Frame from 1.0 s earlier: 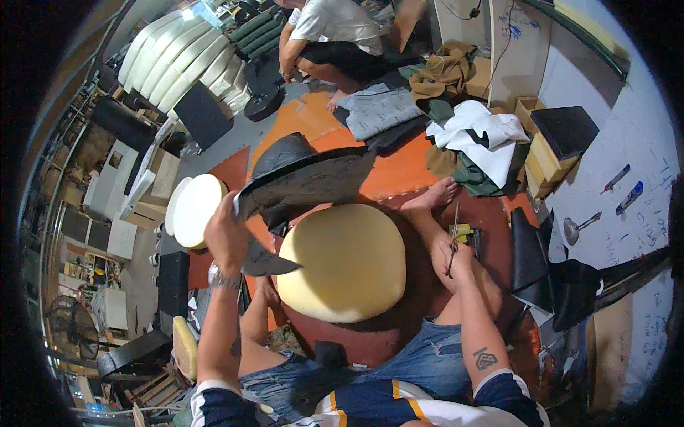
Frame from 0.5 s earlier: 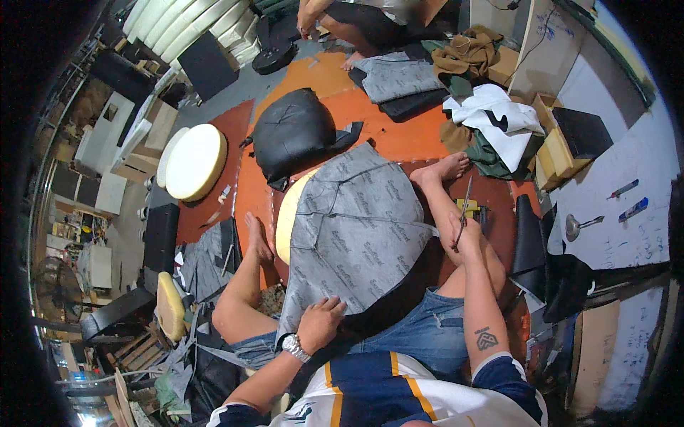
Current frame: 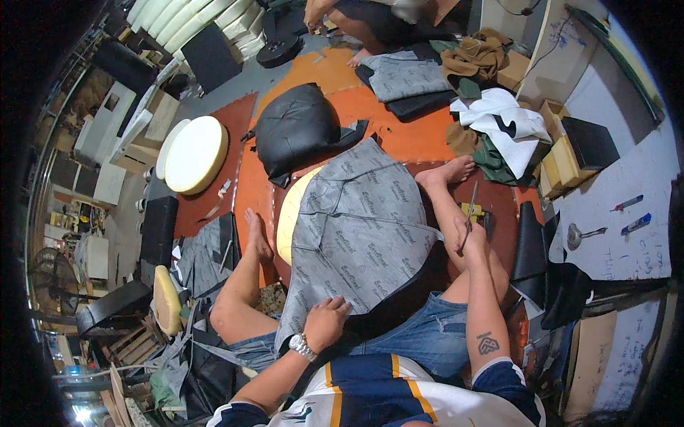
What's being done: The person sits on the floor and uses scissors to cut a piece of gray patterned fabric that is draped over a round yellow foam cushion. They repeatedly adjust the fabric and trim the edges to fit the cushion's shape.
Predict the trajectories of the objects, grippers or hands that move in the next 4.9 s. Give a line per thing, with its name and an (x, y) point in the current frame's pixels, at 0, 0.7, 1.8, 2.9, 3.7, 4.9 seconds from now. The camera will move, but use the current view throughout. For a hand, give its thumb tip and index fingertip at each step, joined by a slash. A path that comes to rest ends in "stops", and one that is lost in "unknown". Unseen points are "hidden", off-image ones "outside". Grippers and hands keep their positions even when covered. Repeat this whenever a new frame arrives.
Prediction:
black leather cover with gray patterned backing: (358, 235) (357, 230) (353, 230) (338, 200) (345, 212) (341, 229)
metal scissors: (468, 222) (527, 226) hidden hidden hidden hidden
left hand: (343, 319)/(347, 306) (343, 316)/(348, 304) (290, 255)/(288, 249) (258, 235)/(254, 237) (283, 295)/(281, 299) (283, 302)/(280, 308)
right hand: (456, 218)/(460, 230) (513, 224)/(518, 231) (431, 220)/(451, 209) (478, 243)/(481, 242) (477, 256)/(475, 251) (476, 256)/(472, 253)

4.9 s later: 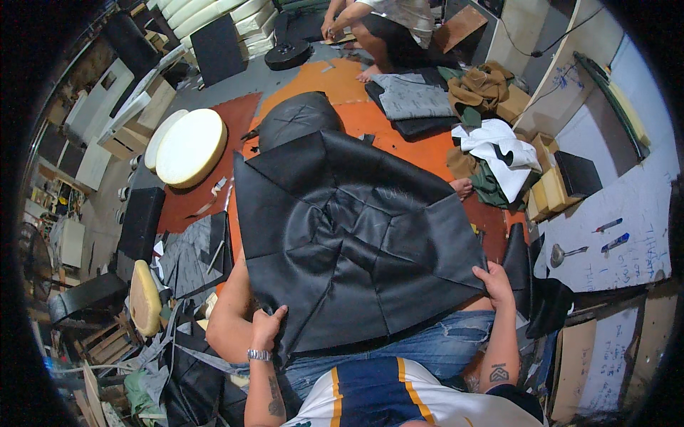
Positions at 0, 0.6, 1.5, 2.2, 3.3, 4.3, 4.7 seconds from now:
black leather cover with gray patterned backing: (351, 237) (351, 238) (163, 290) (223, 304) (207, 306) (170, 395) (170, 395)
black leather-covered cushion: (299, 122) (299, 122) (299, 122) (299, 122) (253, 121) (277, 134) (277, 134)
left hand: (284, 308)/(279, 314) (281, 304)/(275, 316) (100, 359)/(108, 357) (220, 320)/(234, 339) (222, 351)/(240, 369) (238, 347)/(278, 339) (137, 358)/(139, 314)
right hand: (475, 269)/(471, 266) (474, 270)/(470, 266) (467, 229)/(473, 228) (465, 229)/(469, 231) (329, 114)/(339, 100) (467, 230)/(474, 228) (469, 231)/(475, 228)

